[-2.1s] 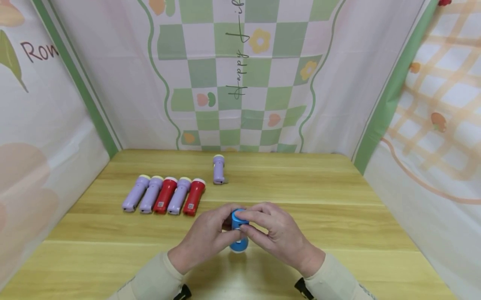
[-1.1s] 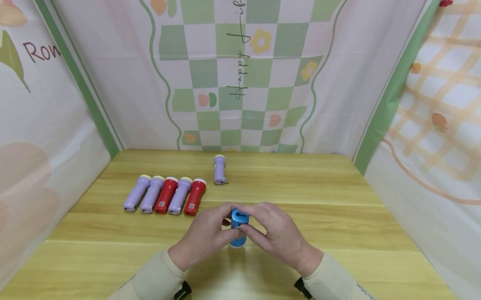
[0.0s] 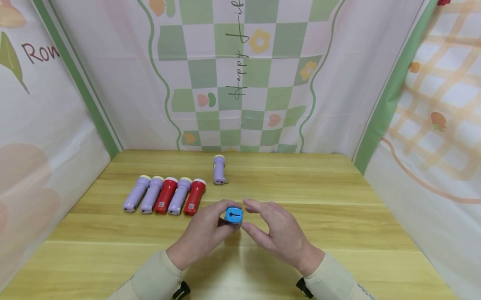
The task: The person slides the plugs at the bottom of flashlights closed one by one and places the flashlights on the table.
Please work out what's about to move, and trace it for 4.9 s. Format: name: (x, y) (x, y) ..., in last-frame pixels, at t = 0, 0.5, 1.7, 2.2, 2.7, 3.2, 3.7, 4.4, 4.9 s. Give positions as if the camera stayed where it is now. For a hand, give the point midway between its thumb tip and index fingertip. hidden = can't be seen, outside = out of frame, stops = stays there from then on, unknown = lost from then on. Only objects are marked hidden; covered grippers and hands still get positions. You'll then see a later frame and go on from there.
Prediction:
blue flashlight: (234, 217) (231, 216) (220, 206) (222, 207) (221, 206) (220, 206) (217, 205) (212, 195) (211, 195)
left hand: (251, 217) (251, 215) (239, 216) (240, 219) (237, 219) (234, 220) (229, 217) (222, 208) (221, 207)

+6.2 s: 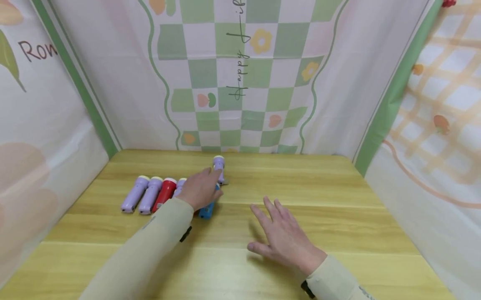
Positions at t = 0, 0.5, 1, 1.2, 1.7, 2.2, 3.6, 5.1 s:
purple flashlight: (219, 170) (219, 170) (219, 170) (218, 169) (220, 170) (224, 170) (230, 172) (230, 196)
left hand: (231, 184) (234, 183) (234, 187) (234, 189) (234, 189) (237, 185) (245, 172) (244, 184)

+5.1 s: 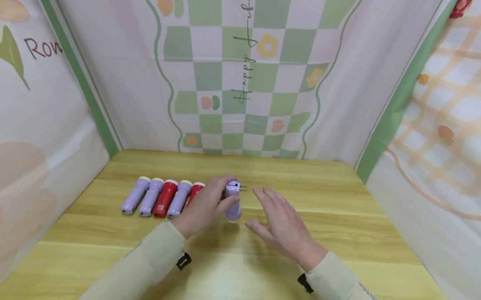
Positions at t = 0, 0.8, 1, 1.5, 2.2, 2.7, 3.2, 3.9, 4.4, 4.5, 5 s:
purple flashlight: (233, 201) (237, 220) (238, 223) (239, 226) (240, 225) (239, 225) (238, 227) (238, 230) stops
left hand: (248, 189) (254, 208) (255, 211) (258, 214) (259, 216) (258, 216) (258, 218) (258, 222) stops
right hand: (260, 205) (260, 203) (259, 205) (259, 208) (258, 213) (258, 216) (256, 220) (255, 224) stops

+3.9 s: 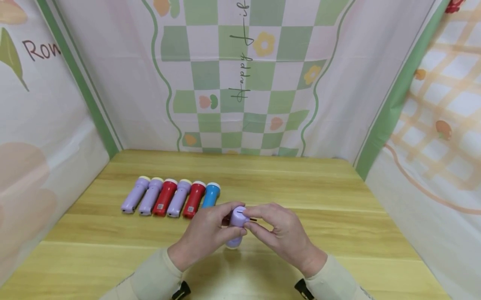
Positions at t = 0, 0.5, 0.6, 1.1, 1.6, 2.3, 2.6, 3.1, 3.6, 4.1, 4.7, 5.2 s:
purple flashlight: (237, 227) (237, 228) (237, 228) (237, 230) (237, 231) (236, 228) (236, 220) (235, 212) (232, 208) (233, 203) (229, 204) (228, 206)
left hand: (257, 219) (258, 220) (258, 220) (258, 222) (257, 222) (256, 219) (255, 216) (251, 211) (252, 209) (251, 211) (247, 216) (246, 222)
right hand: (254, 221) (253, 220) (253, 220) (251, 222) (250, 223) (249, 221) (249, 219) (255, 212) (260, 210) unknown

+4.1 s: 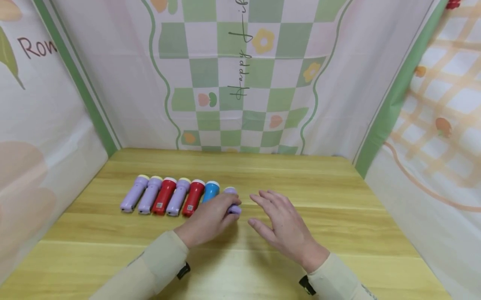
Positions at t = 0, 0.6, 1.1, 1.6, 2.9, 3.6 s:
left hand: (250, 210) (247, 215) (246, 220) (242, 218) (236, 213) (236, 212)

